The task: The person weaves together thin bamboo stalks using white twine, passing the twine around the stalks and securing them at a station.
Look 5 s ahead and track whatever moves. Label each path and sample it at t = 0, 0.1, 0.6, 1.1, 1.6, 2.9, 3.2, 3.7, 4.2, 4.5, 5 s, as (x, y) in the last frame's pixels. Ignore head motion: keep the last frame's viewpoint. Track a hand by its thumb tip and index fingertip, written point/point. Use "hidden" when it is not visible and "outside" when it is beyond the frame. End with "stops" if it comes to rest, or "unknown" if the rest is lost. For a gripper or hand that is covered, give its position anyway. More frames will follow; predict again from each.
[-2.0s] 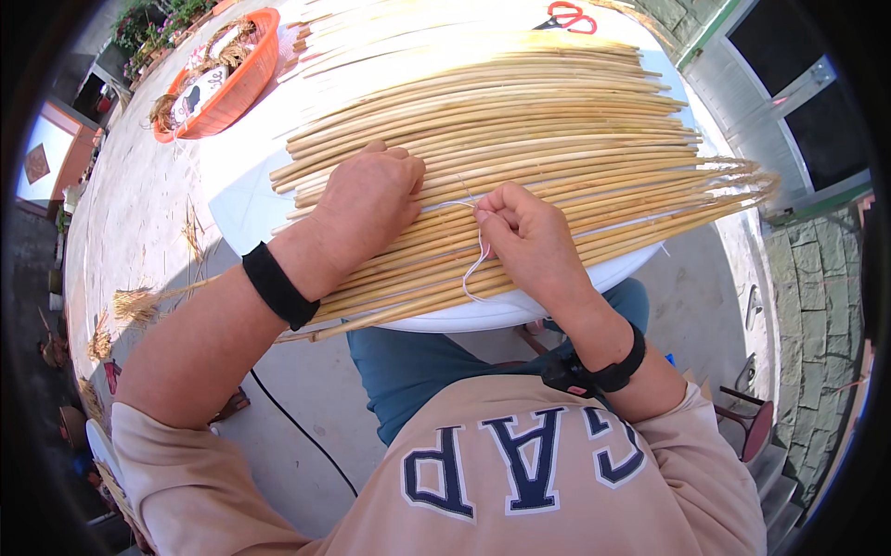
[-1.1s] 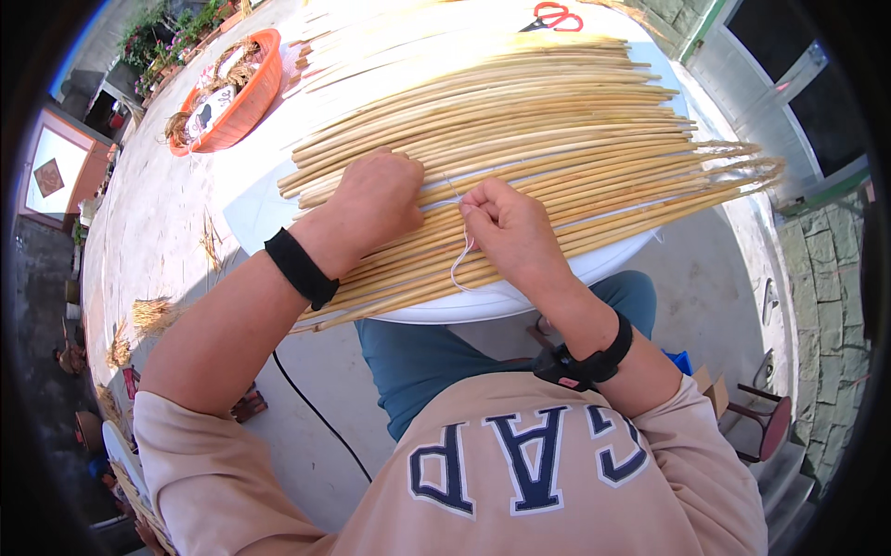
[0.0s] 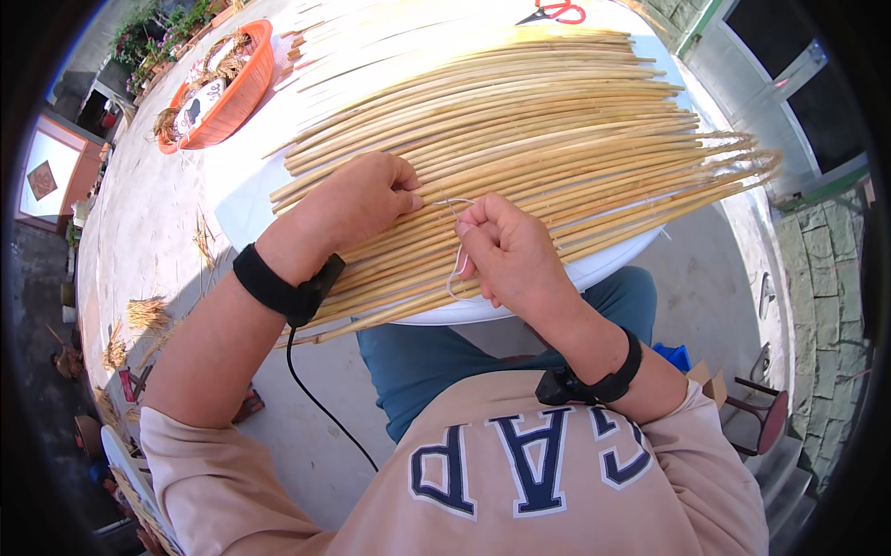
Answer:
left hand: (415, 203)/(405, 198) (415, 203)/(405, 199) (420, 199)/(416, 204) (418, 196)/(413, 203) (418, 198)/(417, 204) (424, 198)/(422, 204) (422, 201)/(417, 204) (424, 202)/(423, 202) (412, 206)/(407, 198) stops

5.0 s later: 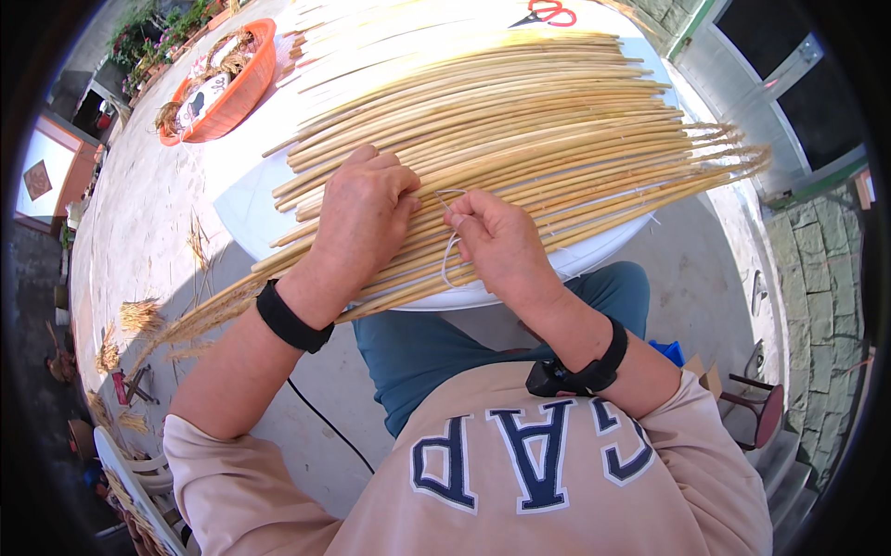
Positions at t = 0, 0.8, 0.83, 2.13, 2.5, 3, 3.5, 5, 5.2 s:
white twine with needle: (451, 239) (448, 231) (446, 232) (475, 214) (465, 211) (513, 167) (572, 115) (568, 147) (568, 146)
left hand: (413, 201)/(410, 187) (422, 209)/(423, 193) (420, 209)/(422, 194) (414, 202)/(414, 185) (419, 213)/(416, 202) (413, 205)/(411, 200) (393, 189)/(396, 179) (407, 190)/(403, 190) (409, 189)/(405, 192)
right hand: (454, 213)/(450, 219) (457, 210)/(463, 225) (459, 212)/(468, 227) (420, 176)/(427, 174) (417, 74)/(422, 83) unknown

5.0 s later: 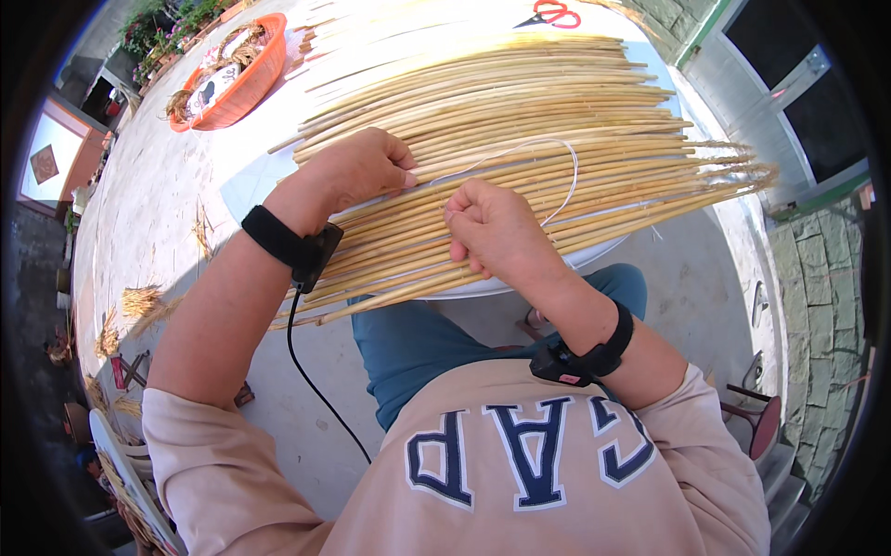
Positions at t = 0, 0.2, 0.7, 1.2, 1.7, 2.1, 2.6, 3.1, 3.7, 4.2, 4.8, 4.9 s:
right hand: (453, 213)/(450, 226) (447, 211)/(446, 222) (447, 212)/(446, 221) (447, 207)/(451, 214) (445, 199)/(448, 207) (447, 199)/(451, 205) (447, 204)/(452, 214) (452, 205)/(449, 211) (451, 196)/(452, 203) (451, 197)/(456, 204) (454, 192)/(460, 196) (454, 193)/(460, 197)

